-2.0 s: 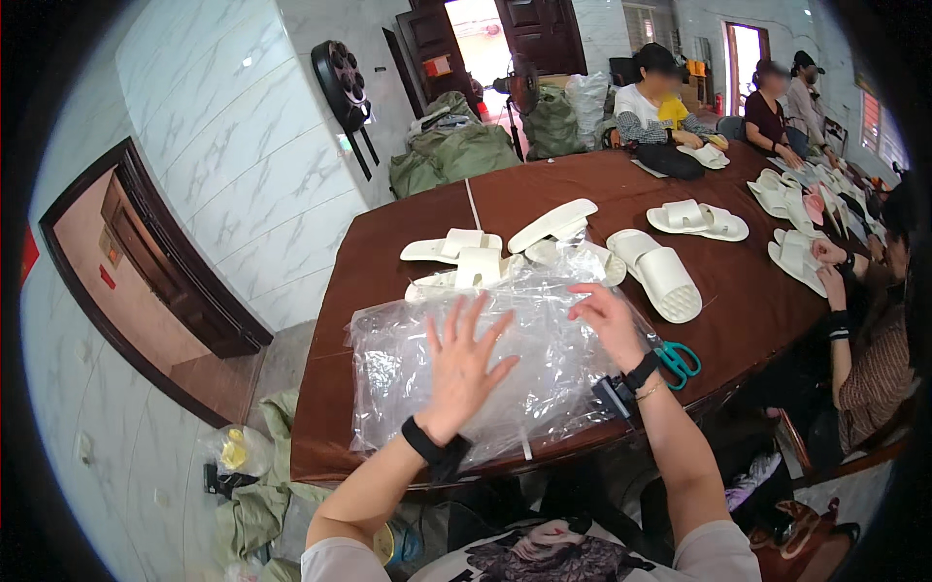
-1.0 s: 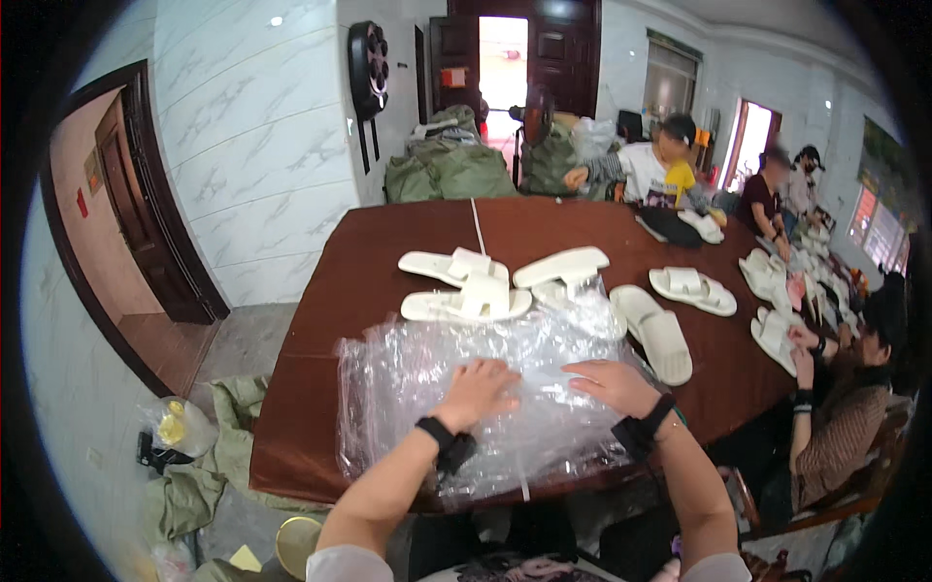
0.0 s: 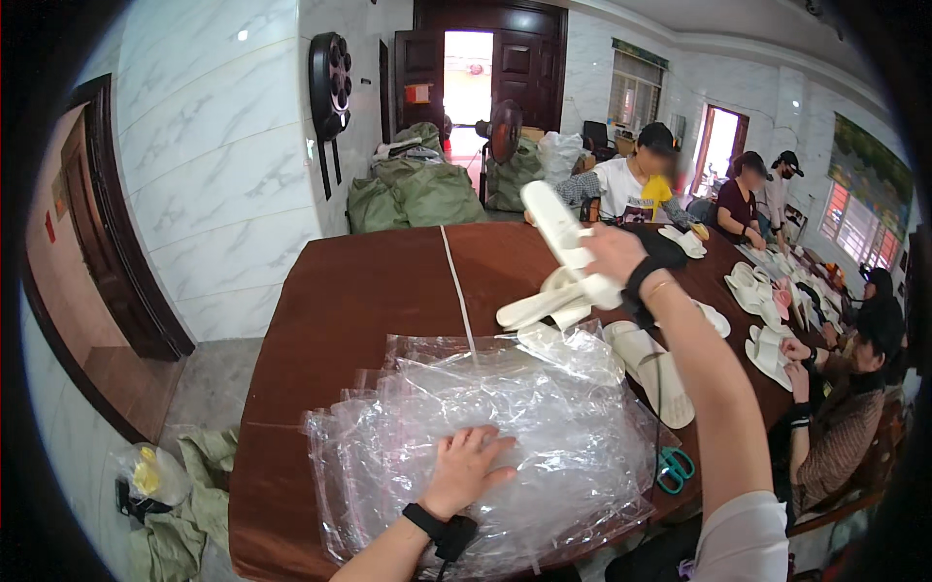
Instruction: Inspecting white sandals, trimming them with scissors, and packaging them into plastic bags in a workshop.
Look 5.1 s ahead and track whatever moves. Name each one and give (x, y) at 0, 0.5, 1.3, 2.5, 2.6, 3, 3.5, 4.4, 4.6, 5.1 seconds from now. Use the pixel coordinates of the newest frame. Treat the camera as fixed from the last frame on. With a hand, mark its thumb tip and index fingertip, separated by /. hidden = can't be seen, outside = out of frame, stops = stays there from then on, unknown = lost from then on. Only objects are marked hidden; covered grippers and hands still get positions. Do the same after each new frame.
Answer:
pair of white sandals: (568, 247) (682, 289) hidden hidden hidden hidden hidden hidden hidden hidden
white slide sandal: (650, 372) (650, 372) (651, 320) hidden hidden hidden hidden hidden hidden hidden
two white slide sandals: (561, 329) (561, 329) (672, 294) hidden hidden hidden hidden hidden hidden hidden
green woven sack: (208, 473) (208, 473) (208, 473) (208, 473) (208, 473) (208, 473) (208, 473) (255, 482) (247, 481) (247, 481)
left hand: (519, 472)/(516, 442) (516, 474)/(514, 443) (530, 470)/(529, 437) outside outside outside outside (294, 530)/(289, 521) (257, 558)/(254, 552) outside
right hand: (595, 272)/(590, 249) (644, 375)/(627, 360) (655, 328)/(661, 324) (540, 457)/(515, 441) (544, 474)/(517, 459) (566, 533)/(514, 507) (530, 510)/(476, 478) (263, 431)/(252, 428) (256, 431)/(244, 424) (268, 450)/(246, 439)

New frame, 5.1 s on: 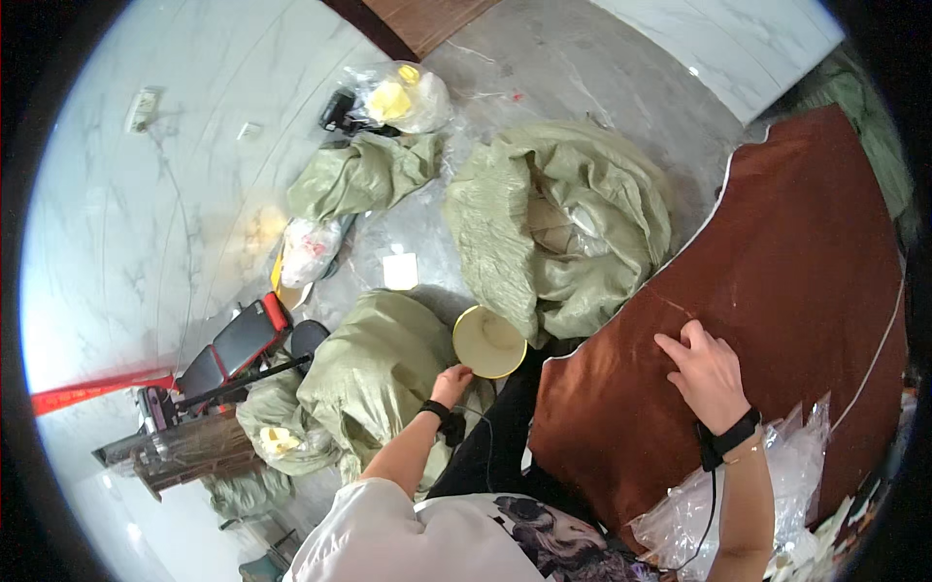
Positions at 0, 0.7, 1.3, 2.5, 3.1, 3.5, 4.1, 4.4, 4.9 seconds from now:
yellow-rimmed bucket: (489, 342) (423, 268) stops
green woven sack: (558, 233) (576, 215) (584, 181) (604, 230) (604, 230) (604, 230) (604, 230) (604, 230) (561, 214)
bagged pink and white sandals: hidden hidden (594, 207) (558, 219) (693, 114) hidden (850, 351) (863, 321) (863, 321)
left hand: (467, 374)/(467, 370) (531, 254)/(532, 250) (565, 157)/(568, 150) (557, 188)/(576, 175) outside unknown
right hand: (676, 377)/(667, 339) (663, 348)/(664, 327) (634, 198)/(636, 205) (586, 258)/(586, 262) (802, 228)/(808, 192) unknown

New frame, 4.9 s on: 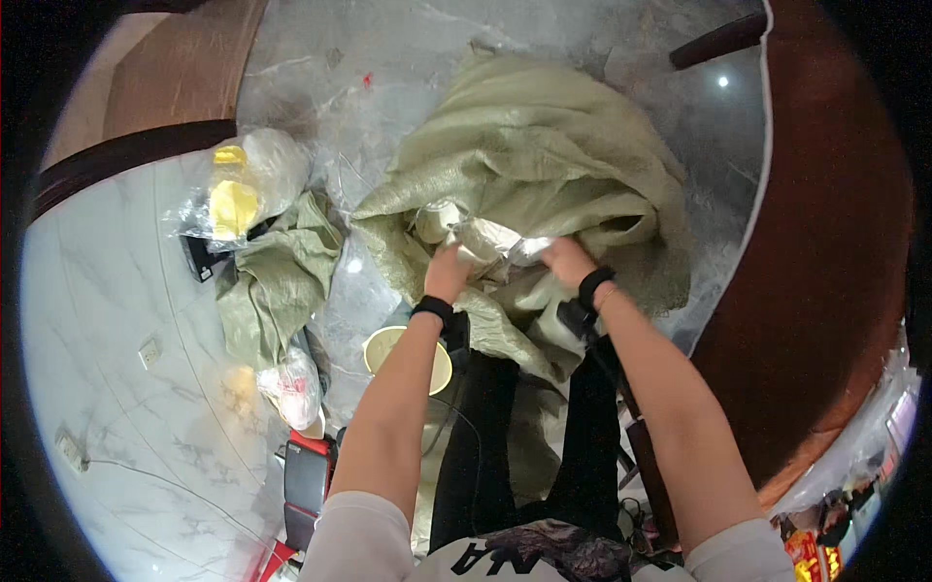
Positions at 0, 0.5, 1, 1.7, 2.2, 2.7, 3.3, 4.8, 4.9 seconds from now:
green woven sack: (521, 204) (510, 213) (518, 209) (523, 235) stops
bundle of bagged white sandals: (488, 240) (488, 240) (500, 259) (505, 365) hidden hidden hidden hidden hidden
left hand: (483, 259)/(471, 238) (473, 233)/(443, 208) (475, 235)/(463, 225) (481, 458)/(468, 453) unknown
right hand: (555, 252)/(556, 244) (557, 261)/(576, 243) (546, 245)/(559, 231) (563, 442)/(556, 430) unknown

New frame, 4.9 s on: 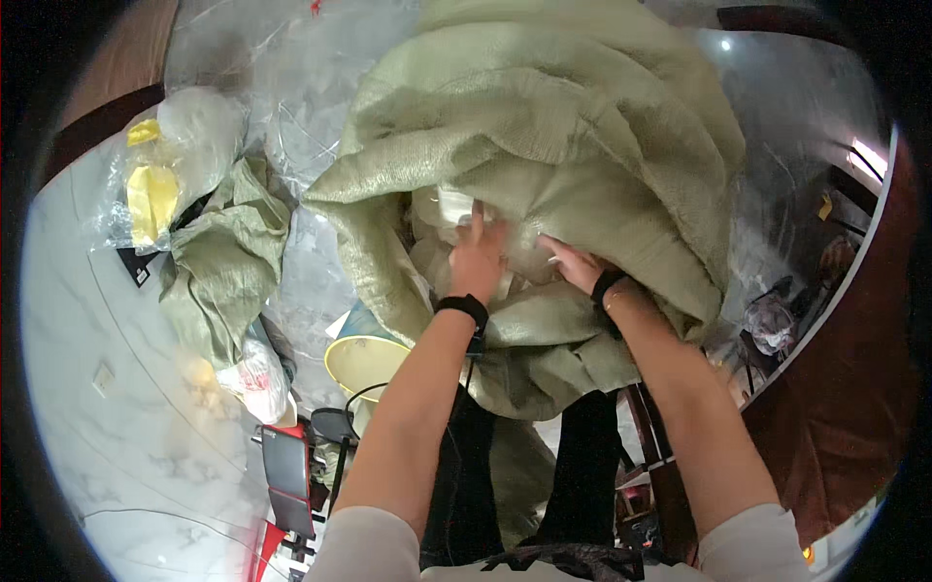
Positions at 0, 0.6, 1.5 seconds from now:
bundle of bagged cream sandals: (488, 236) (317, 476) hidden
left hand: (491, 264)/(493, 224) (334, 575)/outside unknown
right hand: (545, 269)/(539, 243) (492, 555)/(465, 555) unknown

